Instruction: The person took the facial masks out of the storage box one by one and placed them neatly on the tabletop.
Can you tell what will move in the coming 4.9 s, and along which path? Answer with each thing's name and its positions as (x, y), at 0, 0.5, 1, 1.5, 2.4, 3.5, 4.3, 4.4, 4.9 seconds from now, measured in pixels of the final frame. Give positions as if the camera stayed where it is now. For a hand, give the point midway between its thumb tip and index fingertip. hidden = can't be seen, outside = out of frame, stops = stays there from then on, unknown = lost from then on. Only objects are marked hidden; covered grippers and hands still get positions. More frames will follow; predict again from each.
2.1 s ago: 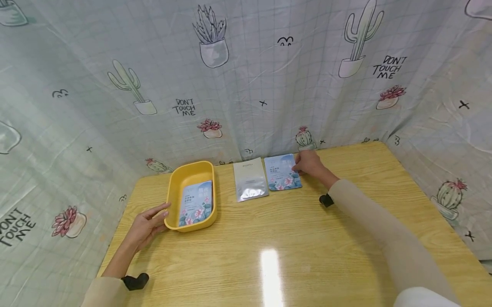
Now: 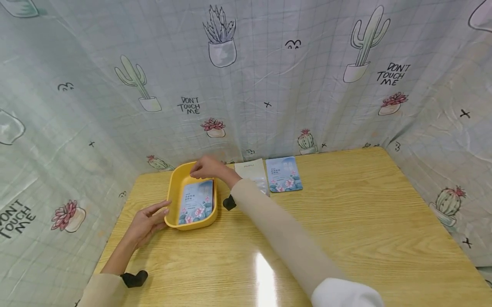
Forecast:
blue floral facial mask packet: (196, 202) (196, 202) (196, 202) (196, 204) (195, 204) (190, 202) (188, 195) (188, 191) (187, 186)
right hand: (188, 176) (185, 182) (187, 184) (190, 188) (188, 184) (187, 187) (190, 176) (189, 174) (189, 182)

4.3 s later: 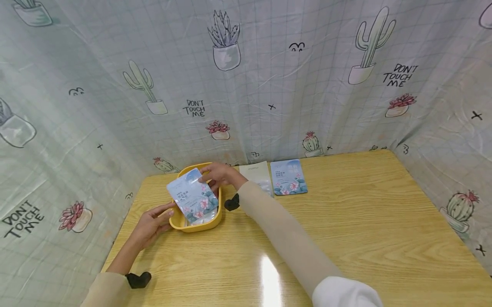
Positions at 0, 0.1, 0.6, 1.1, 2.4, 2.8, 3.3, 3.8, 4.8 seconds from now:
blue floral facial mask packet: (193, 196) (192, 193) (192, 187) (192, 181) (200, 180) (203, 179) (206, 176) (212, 174) (243, 169)
right hand: (195, 178) (194, 175) (193, 184) (195, 178) (203, 176) (207, 176) (217, 172) (218, 171) (253, 169)

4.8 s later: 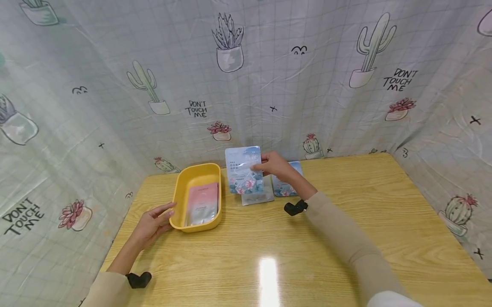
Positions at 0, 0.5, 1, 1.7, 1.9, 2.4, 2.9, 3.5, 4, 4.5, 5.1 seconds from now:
blue floral facial mask packet: (244, 170) (261, 167) (283, 165) (300, 165) (306, 163) (318, 162) (323, 166) (324, 174) stops
right hand: (254, 169) (269, 166) (289, 164) (305, 161) (311, 159) (323, 158) (327, 160) (329, 169) stops

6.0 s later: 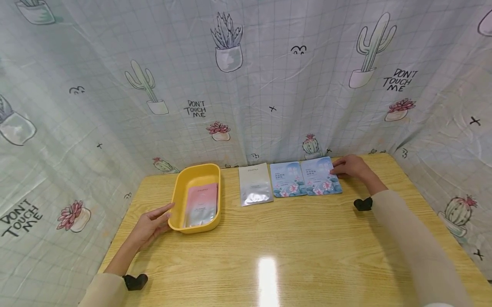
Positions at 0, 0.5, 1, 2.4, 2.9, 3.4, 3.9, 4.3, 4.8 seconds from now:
right hand: (331, 169) (319, 164) (283, 161) (220, 169) (200, 179) (192, 186) (190, 189) (197, 189) (196, 188)

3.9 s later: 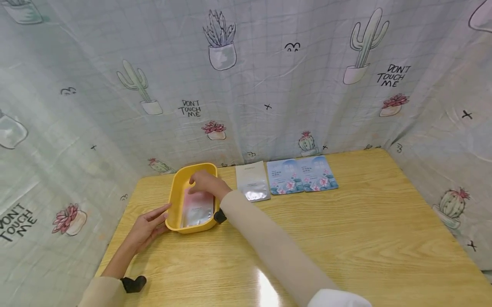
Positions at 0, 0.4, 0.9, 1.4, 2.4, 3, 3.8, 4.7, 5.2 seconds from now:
pink and silver facial mask packet: (198, 206) (197, 205) (197, 204) (189, 202) (188, 186) (191, 185) (194, 175) (200, 171) (204, 170)
right hand: (187, 189) (194, 189) (192, 187) (186, 189) (190, 184) (199, 185) (200, 176) (205, 173) (210, 172)

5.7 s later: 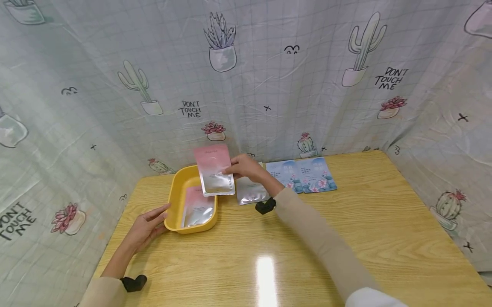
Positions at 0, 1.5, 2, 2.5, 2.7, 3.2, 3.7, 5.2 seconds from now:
pink and silver facial mask packet: (215, 170) (251, 180) (260, 194) (261, 206) (260, 210) (257, 214) (256, 220) (256, 224)
right hand: (220, 172) (257, 181) (266, 196) (268, 207) (266, 210) (265, 212) (268, 218) (268, 223)

